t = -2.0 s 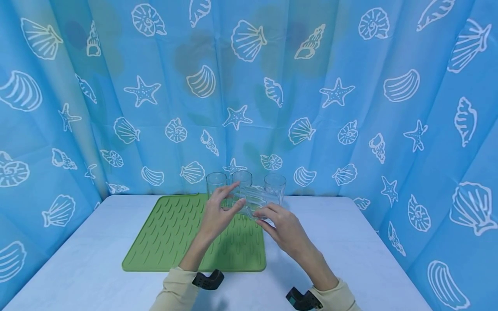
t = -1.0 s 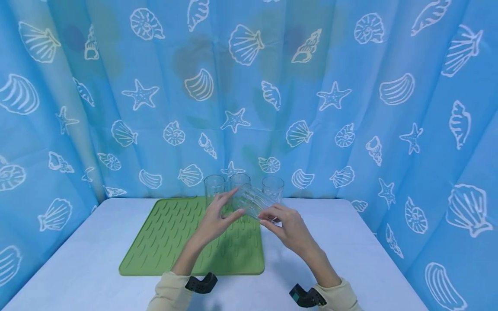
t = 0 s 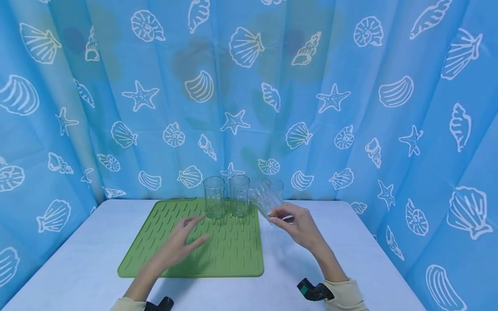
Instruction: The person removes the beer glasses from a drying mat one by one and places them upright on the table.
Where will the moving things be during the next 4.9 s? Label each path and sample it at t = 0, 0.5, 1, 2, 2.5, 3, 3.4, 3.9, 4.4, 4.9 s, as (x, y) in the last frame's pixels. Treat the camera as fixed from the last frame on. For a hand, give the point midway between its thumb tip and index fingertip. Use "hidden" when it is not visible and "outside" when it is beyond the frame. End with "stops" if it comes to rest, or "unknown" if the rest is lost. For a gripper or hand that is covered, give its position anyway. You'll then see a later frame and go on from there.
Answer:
clear glass beer mug: (265, 198) (274, 197) (283, 194) (292, 196) (295, 203) (295, 204) (295, 200) stops
left hand: (212, 223) (195, 237) (191, 243) unknown
right hand: (272, 216) (280, 211) (287, 207) (295, 204) (298, 207) (298, 209) (298, 208) (299, 204) (300, 201) (289, 200)

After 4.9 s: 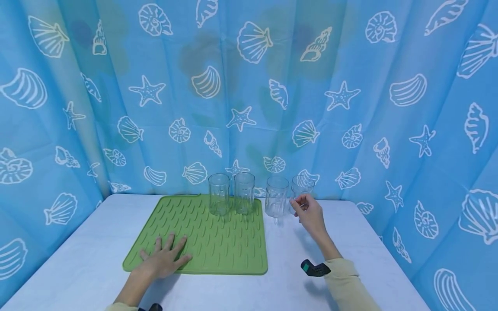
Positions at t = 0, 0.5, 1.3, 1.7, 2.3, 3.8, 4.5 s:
clear glass beer mug: (244, 193) (244, 193) (244, 193) (244, 192) (245, 193) (248, 201) (251, 202)
right hand: (295, 199) (273, 204) (252, 202) (249, 198) (248, 199) (252, 207) (255, 210)

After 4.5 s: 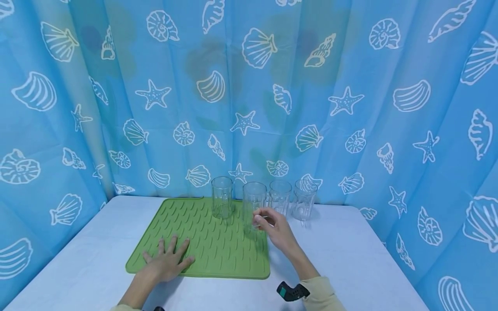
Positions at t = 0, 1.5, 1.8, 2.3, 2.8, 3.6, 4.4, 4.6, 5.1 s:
right hand: (258, 213) (264, 210) (265, 210) (263, 208) (271, 205) stops

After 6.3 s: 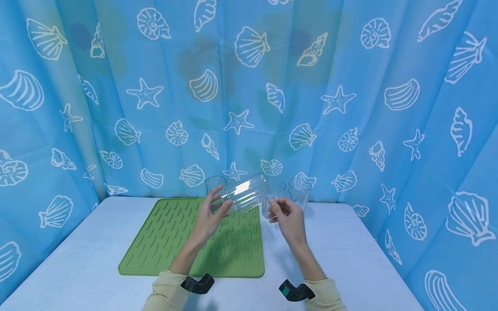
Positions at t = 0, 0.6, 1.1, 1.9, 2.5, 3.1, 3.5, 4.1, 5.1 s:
clear glass beer mug: (247, 193) (247, 195) (245, 199) (247, 205) (247, 209) (247, 210) (247, 210) (246, 210) (260, 215)
left hand: (232, 191) (232, 190) (232, 191) (237, 192) (239, 194) (240, 195) (240, 196) (237, 198) (212, 218)
right hand: (272, 200) (274, 199) (271, 202) (254, 215) (251, 222) (250, 225) (250, 225) (251, 226) (266, 228)

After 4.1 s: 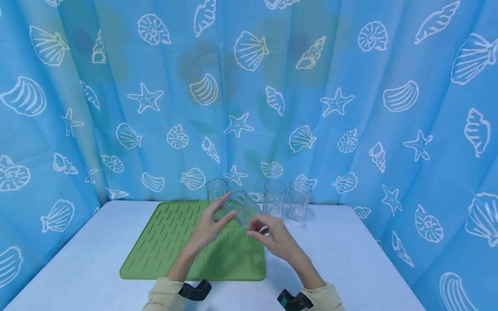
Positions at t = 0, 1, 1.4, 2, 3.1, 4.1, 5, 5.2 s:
clear glass beer mug: (247, 212) (261, 217) (266, 217) (273, 217) (276, 222) (276, 228) stops
left hand: (238, 200) (213, 220) (204, 231) (196, 240) unknown
right hand: (251, 228) (267, 230) (272, 229) (276, 227) (279, 230) (281, 238) stops

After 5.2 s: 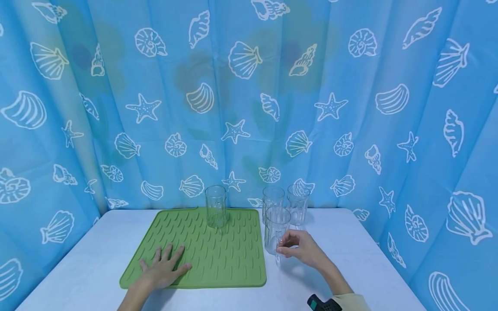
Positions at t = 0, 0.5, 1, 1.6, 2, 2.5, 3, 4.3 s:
right hand: (281, 244) (283, 238) (267, 240) (234, 242) (228, 238) (226, 226) (224, 220) (224, 219)

